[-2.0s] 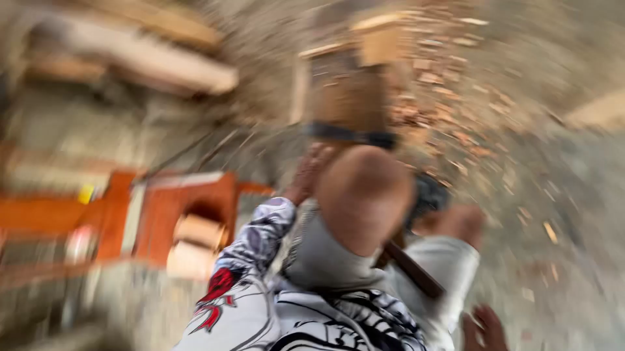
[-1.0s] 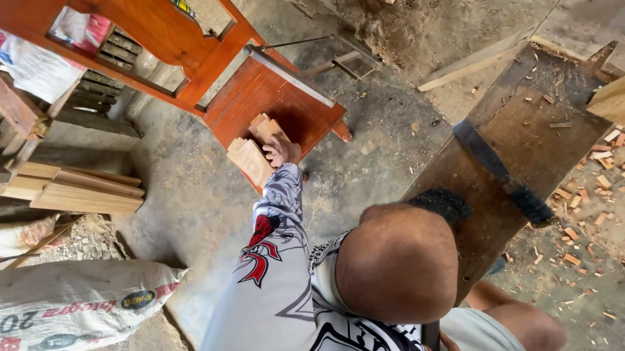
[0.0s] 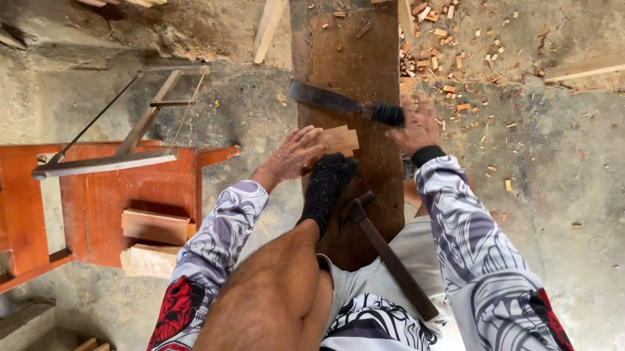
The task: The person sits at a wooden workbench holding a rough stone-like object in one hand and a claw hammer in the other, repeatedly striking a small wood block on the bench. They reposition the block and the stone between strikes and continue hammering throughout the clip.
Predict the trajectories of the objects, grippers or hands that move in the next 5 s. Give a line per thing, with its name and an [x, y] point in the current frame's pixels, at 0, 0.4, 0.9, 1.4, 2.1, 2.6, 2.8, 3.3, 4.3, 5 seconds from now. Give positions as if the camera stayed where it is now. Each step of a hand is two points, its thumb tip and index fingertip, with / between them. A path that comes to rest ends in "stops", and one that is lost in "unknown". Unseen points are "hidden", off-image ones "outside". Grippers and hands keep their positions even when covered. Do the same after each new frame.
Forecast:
wide chisel with black-wrapped, battered handle: [359, 107] [398, 116] [408, 144] [412, 79] [409, 133] [410, 135] [409, 132] [408, 127] [396, 120] [375, 106]
claw hammer: [385, 252] [385, 252] [385, 252] [385, 252] [385, 252] [385, 252] [385, 252] [385, 252] [425, 157] [465, 168]
left hand: [314, 168]/[325, 147] [303, 172]/[306, 140] [330, 160]/[338, 119] [424, 106]/[423, 71] [419, 157]/[422, 113] [416, 160]/[426, 118] [415, 158]/[422, 116] [415, 158]/[425, 111] [401, 144]/[409, 120] [403, 145]/[407, 118]
right hand: [392, 128]/[411, 94] [417, 138]/[436, 117] [419, 177]/[445, 149] [399, 146]/[394, 140] [388, 135]/[372, 124] [395, 135]/[375, 125] [391, 141]/[375, 131] [365, 194]/[371, 176] [441, 192]/[438, 143] [452, 187]/[486, 156]

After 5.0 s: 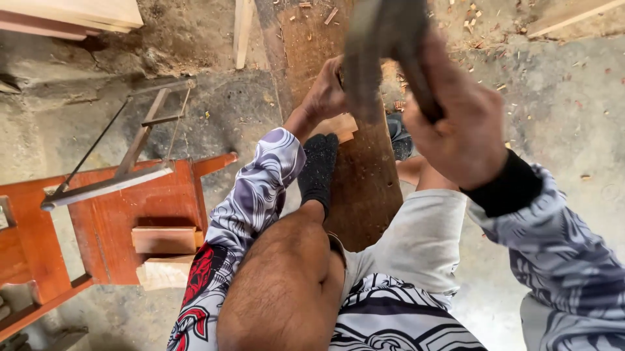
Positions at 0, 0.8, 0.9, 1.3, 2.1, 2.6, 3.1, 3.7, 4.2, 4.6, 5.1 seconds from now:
wide chisel with black-wrapped, battered handle: [348, 74] [383, 94] [382, 96] [381, 96] [379, 94] [376, 91] [376, 100] [372, 112] [374, 115] [370, 117] [369, 103]
claw hammer: [415, 78] [377, 225] [377, 225] [377, 225] [377, 225] [377, 225] [431, 191] [419, 149] [421, 147] [408, 147] [419, 157]
left hand: [374, 96]/[373, 70] [406, 118]/[404, 78] [406, 120]/[403, 83] [401, 118]/[395, 81] [400, 116]/[394, 74] [396, 115]/[392, 83] [397, 122]/[393, 83] [387, 126]/[387, 92] [388, 123]/[384, 98] [380, 126]/[383, 99] [383, 123]/[385, 93]
right hand: [408, 101]/[416, 44] [363, 188]/[364, 180] [367, 158]/[366, 150] [354, 142]/[351, 139] [353, 139]/[350, 138] [359, 176]/[363, 155] [417, 207]/[427, 163] [419, 176]/[423, 124] [421, 173]/[425, 126] [414, 171]/[412, 128] [400, 189]/[406, 152]

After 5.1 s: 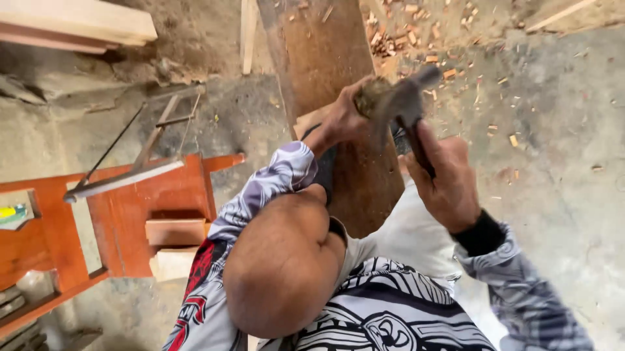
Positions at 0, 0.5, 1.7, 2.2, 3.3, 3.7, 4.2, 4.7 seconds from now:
small notched wood block: [312, 120] [312, 120] [332, 140] [336, 136] [342, 139] stops
wide chisel with black-wrapped, battered handle: [371, 99] [419, 152] [453, 163] [433, 157] [375, 83] [376, 92] [378, 95] [369, 87]
claw hammer: [418, 146] [385, 224] [386, 214] stops
left hand: [385, 118]/[386, 90] [424, 168]/[434, 135] [309, 126]/[295, 154] [353, 143]/[338, 119] [400, 103]/[388, 53] [398, 108]/[393, 67] [395, 111]/[392, 70] [391, 103]/[384, 66]
right hand: [400, 177]/[404, 138] [394, 189]/[394, 174] [421, 155]/[432, 146] [401, 156]/[407, 150] [367, 115]/[364, 101] [371, 114]/[355, 109] [353, 126]/[352, 113] [352, 145]/[349, 136]

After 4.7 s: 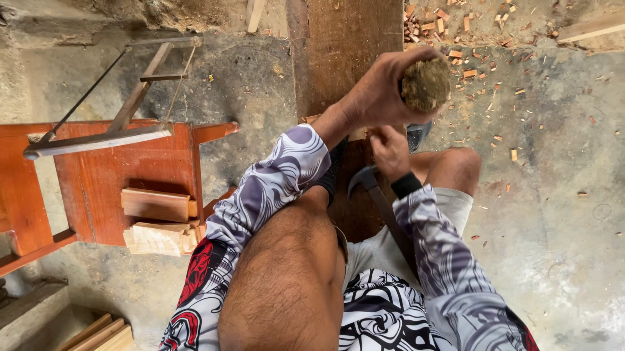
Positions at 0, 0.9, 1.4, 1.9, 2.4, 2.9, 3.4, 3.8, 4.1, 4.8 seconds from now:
wide chisel with black-wrapped, battered handle: [419, 86] [416, 87] [417, 83] hidden hidden hidden hidden [391, 35] [440, 102] [429, 114]
claw hammer: [389, 218] [431, 213] [480, 203] [466, 133] [499, 170] [486, 167] [499, 197] [437, 258] [398, 249] [394, 242]
left hand: [440, 112]/[447, 65] [437, 113]/[440, 60] [438, 113]/[444, 57] [439, 110]/[447, 68] [427, 104]/[431, 70] [423, 106]/[428, 73] [425, 113]/[429, 81] [435, 40]/[423, 11] [464, 119]/[465, 68] [456, 140]/[450, 96]
right hand: [371, 136]/[369, 125] [413, 229]/[431, 193] [457, 210]/[505, 178] [490, 143]/[513, 94] [516, 144]/[565, 139] [471, 140]/[471, 92] [465, 142]/[468, 91] [398, 216]/[429, 183] [376, 208]/[382, 192] [372, 146]/[369, 139]

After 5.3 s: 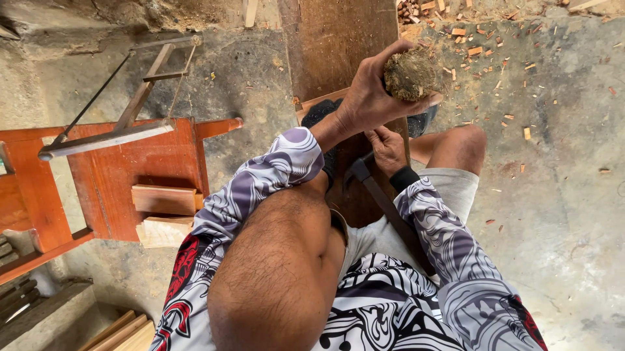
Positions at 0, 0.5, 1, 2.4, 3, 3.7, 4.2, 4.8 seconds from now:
small notched wood block: [322, 100] [322, 100] [322, 100] [322, 100] [322, 100] [336, 81] [339, 69] [346, 81]
wide chisel with black-wrapped, battered handle: [407, 77] [408, 84] [404, 94] [391, 95] [294, 108] [283, 93] [292, 86] [312, 75]
claw hammer: [387, 211] [391, 203] outside [474, 156] [397, 203] [391, 197] stops
left hand: [436, 102]/[427, 54] [434, 108]/[430, 62] [429, 116]/[422, 80] [414, 118]/[420, 80] [309, 121]/[304, 100] [302, 99]/[297, 77] [311, 91]/[296, 73] [323, 87]/[319, 68]
right hand: [367, 128]/[364, 120] [383, 203]/[386, 163] [542, 177]/outside [444, 184]/[471, 130] [387, 169]/[389, 157] [370, 92]/[354, 76] [375, 85]/[373, 74] [360, 101]/[370, 76]

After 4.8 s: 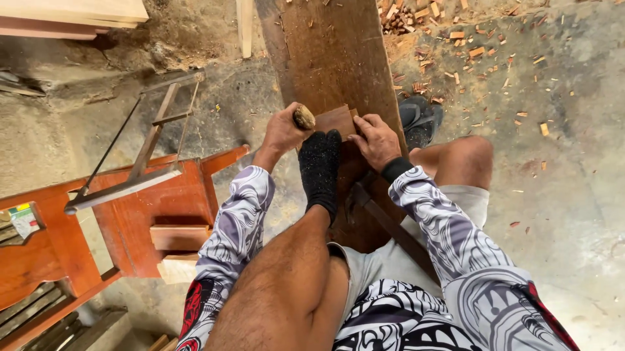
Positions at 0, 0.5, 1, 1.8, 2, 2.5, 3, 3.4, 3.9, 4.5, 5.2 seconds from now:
small notched wood block: [333, 123] [341, 140] stops
wide chisel with black-wrapped, battered handle: [300, 120] [352, 81] [372, 77] [370, 74] [369, 74] [368, 72] [372, 75] [372, 78] stops
claw hammer: [394, 230] [394, 230] [394, 230] [394, 230] [394, 230] [394, 230] [389, 224] [414, 222] [445, 214] stops
left hand: [312, 130]/[306, 113] [384, 107]/[366, 48] [408, 101]/[387, 47] [406, 96]/[381, 48] [406, 97]/[381, 47] [404, 97]/[378, 44] [402, 97]/[378, 41] [402, 99]/[382, 46] [402, 101]/[384, 55] stops
right hand: [350, 140]/[356, 115] [360, 123]/[359, 113] [359, 124]/[357, 125] [355, 125]/[355, 126] [355, 125]/[354, 126] [354, 125]/[353, 122] [372, 239]/[368, 197] [396, 234]/[395, 190] [421, 226]/[441, 174] [424, 227]/[446, 176] [421, 229]/[441, 179]

